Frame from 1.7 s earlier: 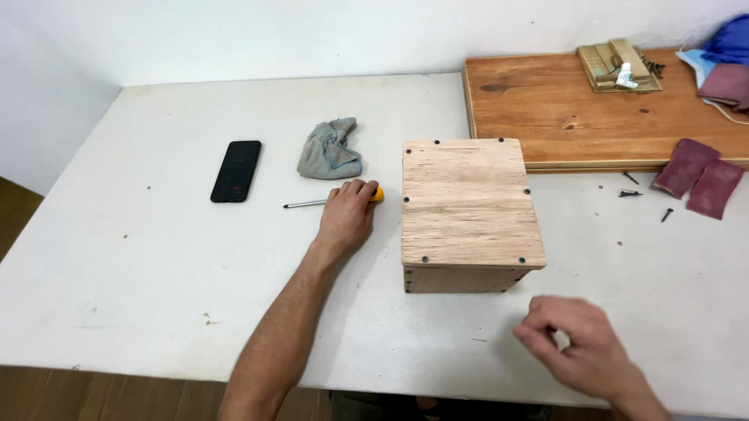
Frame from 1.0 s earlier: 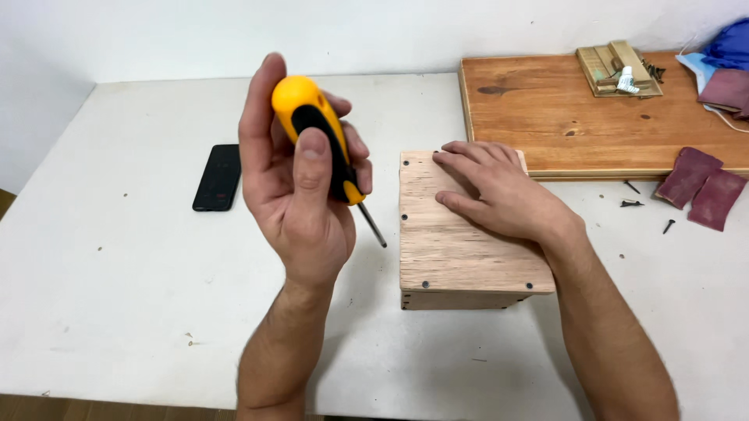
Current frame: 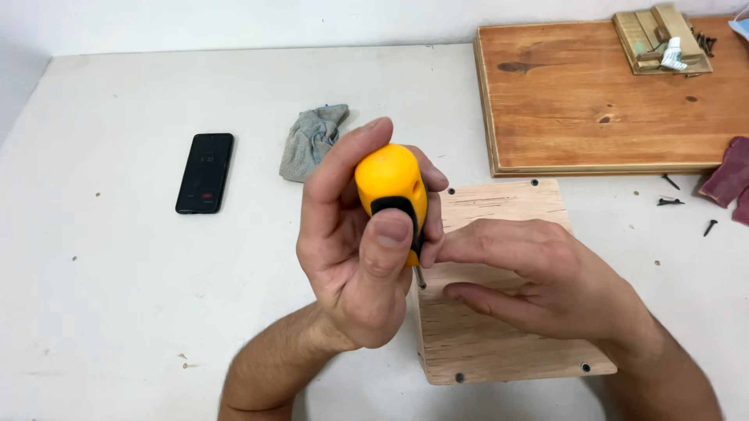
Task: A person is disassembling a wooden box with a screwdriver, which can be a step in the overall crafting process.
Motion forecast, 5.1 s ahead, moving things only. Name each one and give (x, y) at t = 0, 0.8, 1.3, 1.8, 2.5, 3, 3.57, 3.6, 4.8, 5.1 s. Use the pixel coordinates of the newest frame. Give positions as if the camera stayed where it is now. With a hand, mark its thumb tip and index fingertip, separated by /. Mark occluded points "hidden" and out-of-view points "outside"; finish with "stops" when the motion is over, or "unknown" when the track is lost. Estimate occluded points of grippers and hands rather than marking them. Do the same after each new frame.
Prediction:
yellow and black screwdriver: (398, 210) (452, 242) (459, 251) (481, 270) (402, 273) (383, 317) (437, 290) (425, 289) outside outside
left hand: (388, 219)/(382, 134) (499, 240)/(475, 173) (461, 286)/(477, 191) (501, 301)/(481, 249) (494, 248)/(426, 196) (430, 348)/(414, 243) (468, 327)/(446, 246) (495, 328)/(425, 243) outside/(420, 406) outside
right hand: (450, 294)/(433, 257) (449, 295)/(443, 299) (454, 295)/(464, 271) (449, 290)/(454, 283) (426, 291)/(476, 290) (425, 299)/(430, 286) (428, 289)/(443, 286) (429, 287)/(431, 279) (459, 381)/(456, 363) (473, 372)/(485, 367)

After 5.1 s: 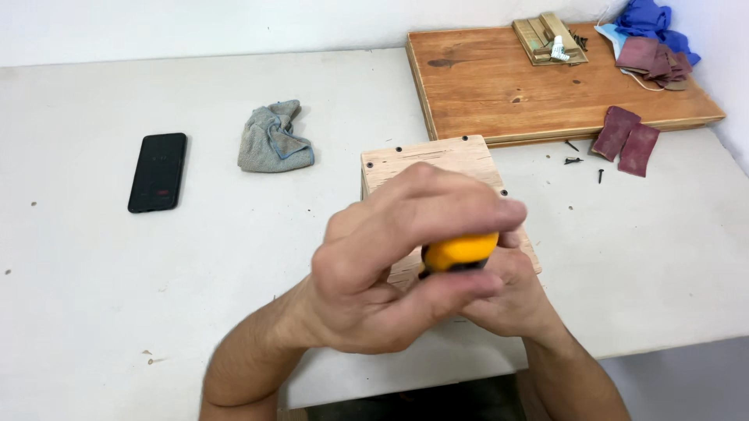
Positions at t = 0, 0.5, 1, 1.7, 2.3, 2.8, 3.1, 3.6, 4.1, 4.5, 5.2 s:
yellow and black screwdriver: (456, 254) (477, 289) (425, 261) (459, 224) (626, 187) (668, 196) (636, 210) (660, 210) (674, 193) (642, 203) (721, 183)
left hand: (497, 273)/(505, 209) (531, 334)/(524, 268) (498, 244)/(433, 212) (515, 258)/(462, 191) (645, 196)/(659, 131) (657, 199)/(698, 147) (701, 231)/(651, 174) (730, 180)/(652, 173) outside/(643, 181) (705, 178)/(608, 190) outside
right hand: (436, 280)/(445, 277) (428, 283)/(439, 284) (426, 288)/(439, 291) (434, 283)/(462, 297) (513, 257)/(503, 260) (519, 261)/(526, 271) (520, 261)/(524, 259) (526, 272)/(560, 229) (523, 241)/(551, 237) (527, 247)/(542, 226) (589, 231)/(568, 223)

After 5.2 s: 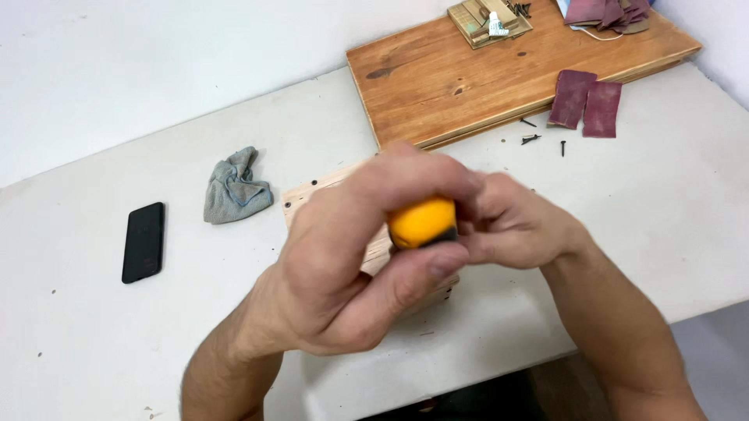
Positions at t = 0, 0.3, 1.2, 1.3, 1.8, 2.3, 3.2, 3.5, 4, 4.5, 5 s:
yellow and black screwdriver: (424, 226) (406, 126) (407, 115) (408, 114) (403, 113) (404, 118) (388, 123) (379, 113) (322, 63) (324, 60) (337, 77)
left hand: (444, 251)/(465, 185) (433, 125)/(436, 71) (420, 100)/(428, 54) (421, 99)/(429, 55) (457, 74)/(390, 93) (441, 68)/(383, 100) (456, 76)/(356, 107) (422, 81)/(387, 55) (346, 14)/(327, 18) (343, 8)/(332, 20) (347, 17)/(329, 7)
right hand: (454, 247)/(447, 238) (408, 187)/(403, 172) (404, 176)/(390, 149) (404, 175)/(390, 148) (396, 180)/(404, 152) (399, 178)/(429, 154) (393, 188)/(401, 161) (387, 173)/(384, 146) (340, 113)/(337, 108) (341, 113)/(337, 101) (343, 122)/(338, 77)

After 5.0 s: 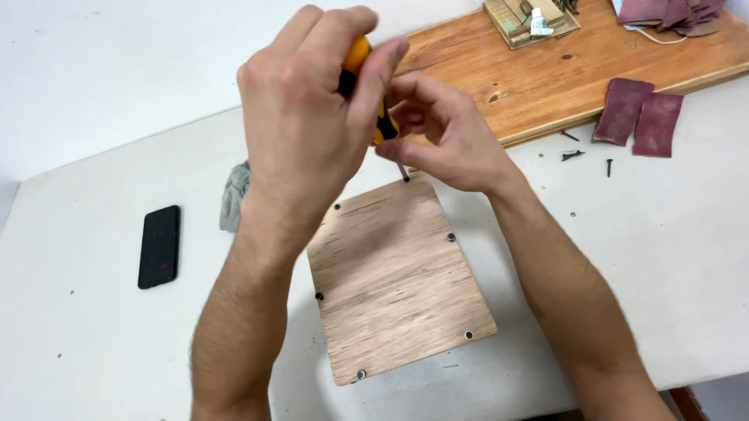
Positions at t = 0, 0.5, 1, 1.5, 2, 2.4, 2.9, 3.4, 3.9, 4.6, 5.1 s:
yellow and black screwdriver: (377, 108) (376, 105) (387, 130) (389, 92) (360, 104) (271, 140) (261, 141) (293, 142) (273, 152) (277, 148) (281, 143)
black screw: (337, 207) (337, 207) hidden hidden hidden (322, 213) (318, 213) (327, 209) (316, 216) (317, 216) hidden
left hand: (394, 39)/(373, 28) (400, 20)/(337, 57) (388, 26)/(342, 78) (441, 35)/(351, 29) (395, 42)/(332, 69) (278, 69)/(259, 114) (270, 73)/(247, 115) (294, 78)/(278, 71) (289, 129)/(309, 60) (298, 116)/(269, 74) (303, 143)/(270, 50)
right hand: (377, 148)/(373, 97) (366, 147)/(384, 114) (373, 152)/(381, 120) (384, 151)/(381, 97) (377, 150)/(379, 123) (310, 180)/(306, 165) (306, 176)/(304, 164) (306, 161)/(309, 143) (300, 168)/(316, 169) (302, 138)/(291, 152) (326, 184)/(325, 181)

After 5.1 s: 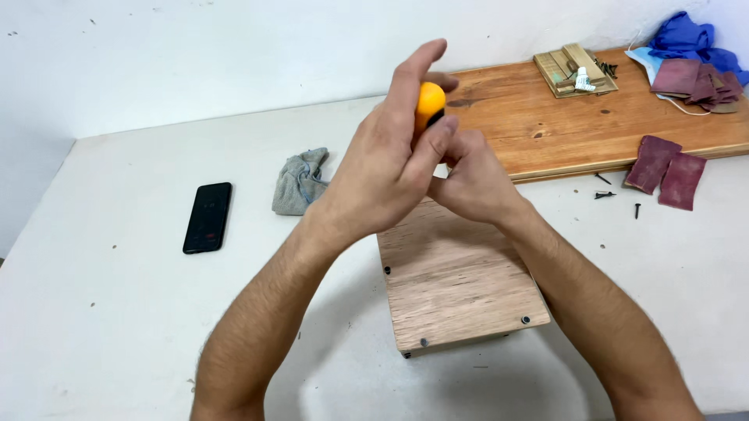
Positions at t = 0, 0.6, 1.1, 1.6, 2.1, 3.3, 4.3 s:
yellow and black screwdriver: (427, 119) (378, 135) (368, 140) (362, 138) (364, 126) (381, 147) (220, 279)
black screw: hidden hidden (378, 212) (378, 214) (378, 210) (378, 214) (364, 201)
left hand: (448, 121)/(442, 48) (400, 122)/(392, 87) (386, 121)/(375, 81) (391, 101)/(347, 102) (397, 90)/(331, 85) (367, 135)/(422, 92) (261, 299)/(246, 276)
right hand: (415, 172)/(417, 169) (386, 174)/(389, 181) (361, 171)/(352, 160) (360, 181)/(360, 153) (357, 181)/(366, 150) (376, 173)/(371, 145) (519, 276)/(506, 231)

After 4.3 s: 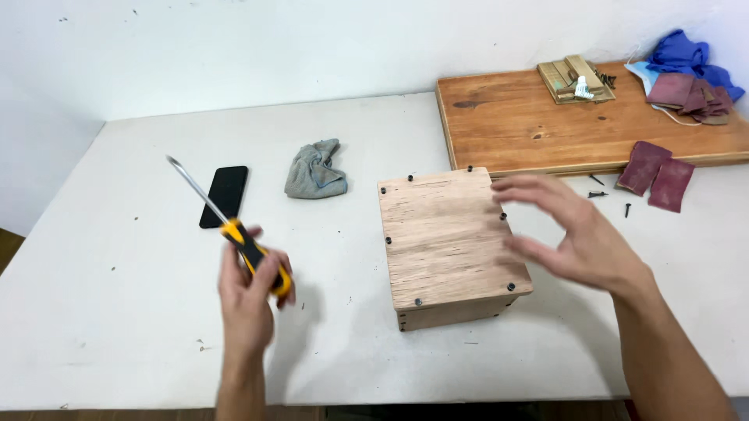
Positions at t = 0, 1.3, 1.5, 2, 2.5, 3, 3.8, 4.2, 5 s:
yellow and black screwdriver: (238, 234) (330, 358) (327, 358) (329, 359) (330, 359) (335, 361) (320, 360) (326, 361) (328, 362)
wooden box: (452, 248) (419, 235) stops
black screw: (401, 313) (348, 280) (344, 282) (346, 283) stops
left hand: (273, 255)/(260, 235) (333, 384)/(318, 358) (330, 384)/(315, 360) (331, 381)/(316, 361) (328, 388)/(323, 361) (339, 389)/(324, 363) (322, 391)/(304, 371) (335, 396)/(313, 379) (337, 395)/(316, 378)
right hand: (504, 241)/(494, 201) (381, 181)/(390, 146) (378, 194)/(392, 159) stops

